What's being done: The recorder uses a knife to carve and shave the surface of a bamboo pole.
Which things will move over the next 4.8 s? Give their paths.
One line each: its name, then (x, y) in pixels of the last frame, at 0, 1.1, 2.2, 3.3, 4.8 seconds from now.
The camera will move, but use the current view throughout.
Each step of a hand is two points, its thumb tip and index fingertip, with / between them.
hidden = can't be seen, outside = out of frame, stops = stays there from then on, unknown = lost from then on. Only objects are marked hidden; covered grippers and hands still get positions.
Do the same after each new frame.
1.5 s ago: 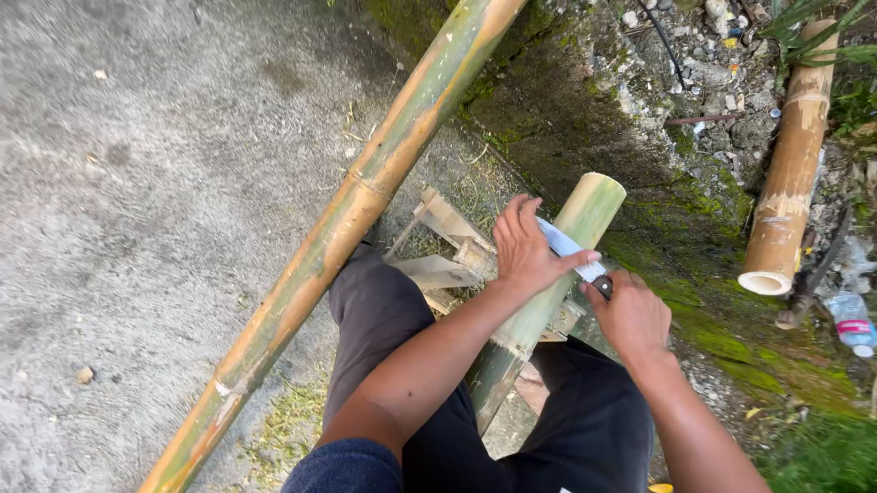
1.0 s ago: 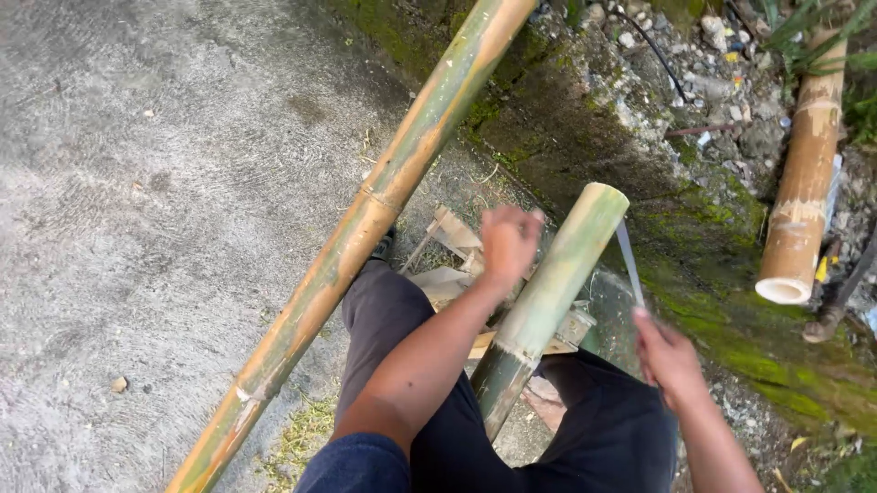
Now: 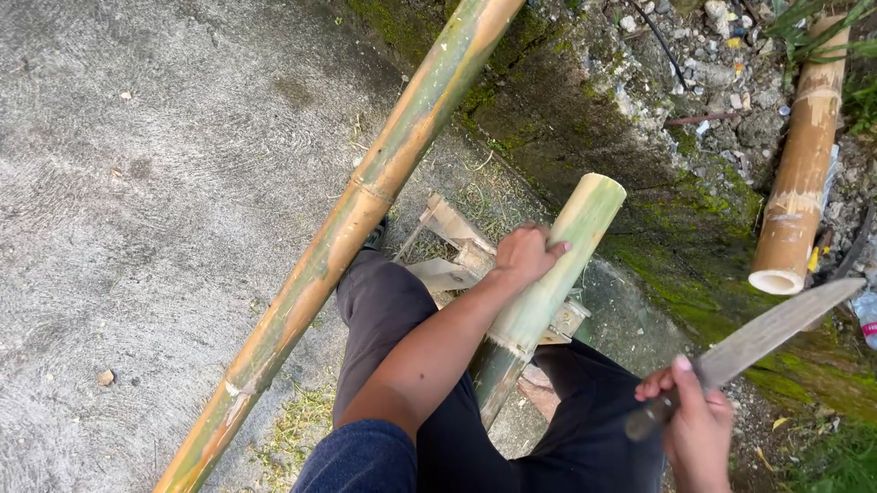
knife with dark handle: (740, 351) (584, 352) (607, 200) (604, 197) (621, 258)
left hand: (569, 247)/(551, 245) (585, 270)/(563, 207) (578, 263)/(537, 227) (582, 269)/(538, 221) (540, 210)/(503, 226)
right hand: (682, 365)/(667, 387) (560, 354)/(562, 372) (606, 206)/(642, 218) (610, 207)/(630, 228) (593, 264)/(594, 283)

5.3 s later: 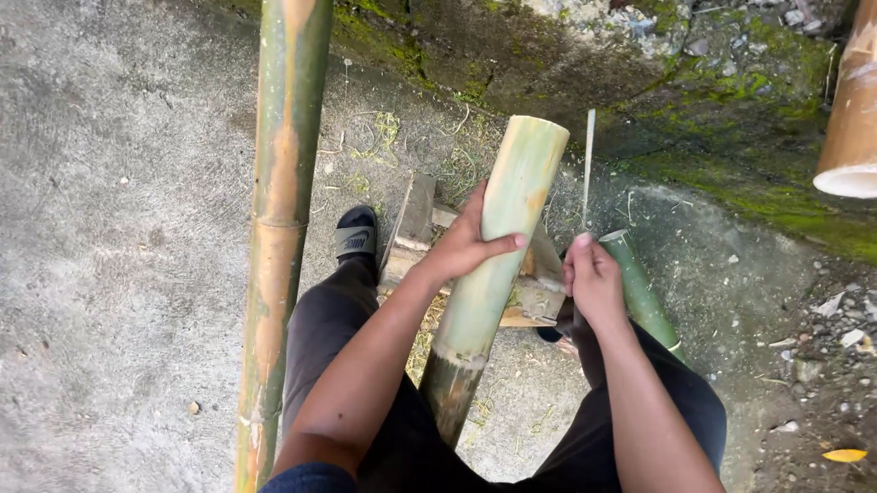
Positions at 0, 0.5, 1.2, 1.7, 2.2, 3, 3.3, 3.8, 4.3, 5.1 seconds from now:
knife with dark handle: (585, 219) (532, 212) (549, 164) (541, 173) (535, 197) (536, 176) (549, 146) (649, 181) (594, 228) (617, 200)
shaved pale green bamboo section: (486, 281) (486, 290) (484, 294) (485, 292) (485, 295) (483, 296) (484, 297) (477, 293) (494, 287) (528, 306)
left hand: (525, 240)/(496, 174) (526, 267)/(499, 236) (535, 273)/(500, 234) (536, 272)/(501, 233) (537, 273)/(506, 239) (535, 272)/(501, 237) (537, 272)/(502, 235) (536, 262)/(495, 183) (513, 230)/(483, 196) (559, 120)/(495, 79)
right hand: (589, 236)/(573, 265) (523, 221)/(577, 220) (534, 181)/(595, 198) (530, 183)/(592, 205) (520, 195)/(587, 209) (522, 200)/(581, 207) (529, 179)/(588, 185) (638, 188)/(629, 229) (571, 234)/(574, 252) (591, 224)/(590, 226)

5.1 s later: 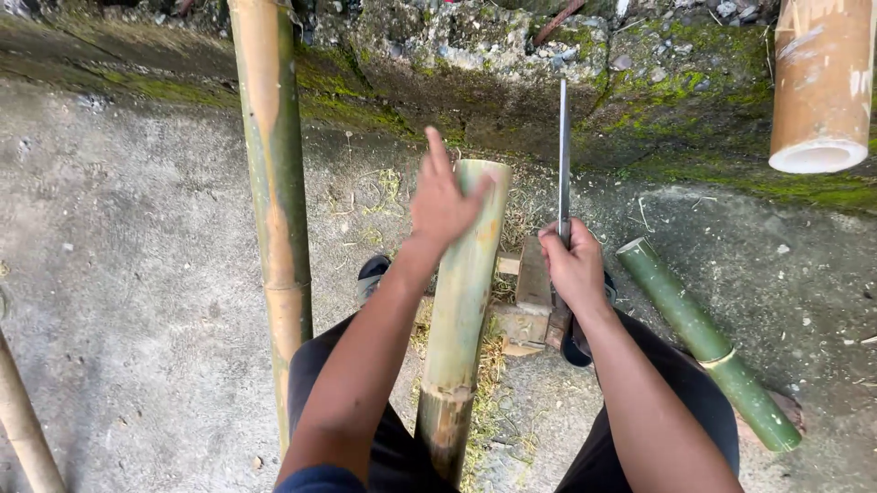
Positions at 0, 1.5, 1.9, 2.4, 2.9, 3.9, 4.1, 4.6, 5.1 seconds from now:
knife with dark handle: (563, 205) (513, 196) (510, 203) (504, 200) (529, 185) (534, 191) (531, 190) (543, 191) (550, 188)
left hand: (475, 150)/(418, 128) (473, 210)/(455, 209) (480, 176)/(402, 180) (540, 218)/(475, 188) (430, 193)/(453, 213) (422, 186)/(432, 196) (502, 193)/(503, 212) (430, 192)/(445, 211) (481, 199)/(417, 168)
right hand: (544, 234)/(545, 235) (514, 232)/(525, 229) (517, 236)/(529, 226) (517, 243)/(527, 228) (539, 230)/(549, 207) (549, 226)/(563, 200) (548, 227)/(561, 200) (556, 225)/(571, 199) (547, 222)/(554, 213)

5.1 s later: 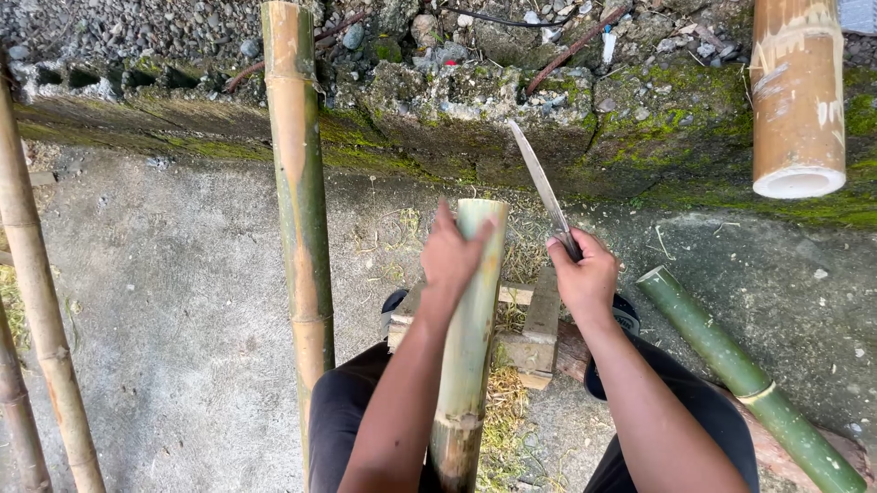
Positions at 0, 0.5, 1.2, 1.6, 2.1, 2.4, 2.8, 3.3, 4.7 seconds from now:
knife with dark handle: (554, 208) (574, 209) (571, 207) (570, 208) (570, 206) (565, 204) (565, 206) (562, 207) (559, 209)
left hand: (490, 222)/(431, 197) (445, 167)/(405, 157) (504, 193)/(494, 195) (505, 193)/(490, 191) (498, 151)/(477, 153) (486, 187)/(480, 191) (509, 181)/(483, 177) (497, 158)/(469, 158) (495, 193)/(475, 198)
right hand: (552, 240)/(559, 231) (552, 244)/(559, 253) (550, 240)/(557, 253) (547, 242)/(554, 252) (547, 239)/(554, 248) (544, 240)/(550, 249) stops

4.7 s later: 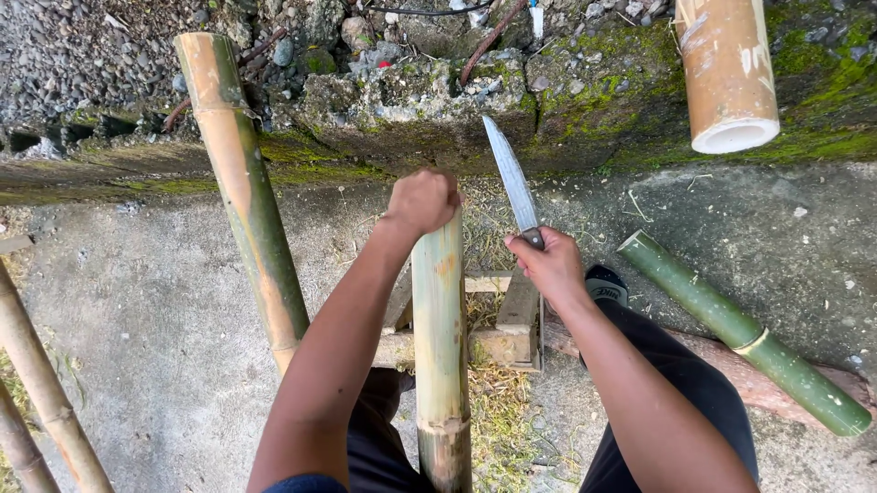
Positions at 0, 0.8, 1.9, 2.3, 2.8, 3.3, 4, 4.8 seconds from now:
knife with dark handle: (521, 205) (530, 207) (525, 213) (521, 212) (478, 245) (464, 255) (532, 215) (545, 161)
shaved pale green bamboo section: (438, 340) (443, 350) (446, 350) (447, 352) (441, 345) (439, 359) (459, 349) (464, 323)
left hand: (457, 197)/(439, 205) (469, 271)/(411, 234) (424, 233)/(413, 225) (468, 301)/(404, 275) (449, 300)/(416, 260) (446, 314)/(419, 269) (417, 275)/(442, 275) (433, 231)/(462, 232)
right hand: (506, 240)/(516, 251) (512, 242)/(522, 252) (507, 243)/(515, 252) (504, 236)/(517, 257) (475, 269)/(502, 279) (463, 272)/(495, 254) (511, 242)/(519, 264) (504, 194)/(504, 210)

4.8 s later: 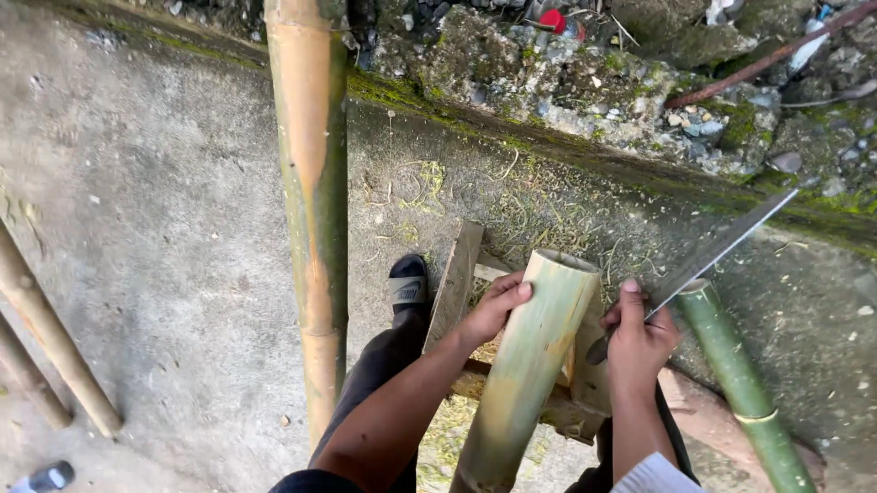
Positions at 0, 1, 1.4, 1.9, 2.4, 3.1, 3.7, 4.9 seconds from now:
knife with dark handle: (696, 271) (633, 418) (649, 411) (620, 378) (637, 364) (592, 387) (593, 378) (592, 387)
shaved pale green bamboo section: (525, 373) (483, 377) (484, 393) (504, 401) (504, 407) (502, 413) stops
left hand: (528, 287)/(549, 281) (512, 374)/(469, 324) (499, 371)/(469, 332) (534, 394)/(488, 340) (519, 436)/(507, 389) (519, 438)/(505, 392) stops
right hand: (632, 286)/(621, 298) (596, 405)/(584, 419) (623, 399)/(613, 408) (593, 380)/(590, 387) (596, 386)/(603, 382) (578, 410)/(580, 403) (578, 405)/(592, 391) (576, 413)/(582, 405)

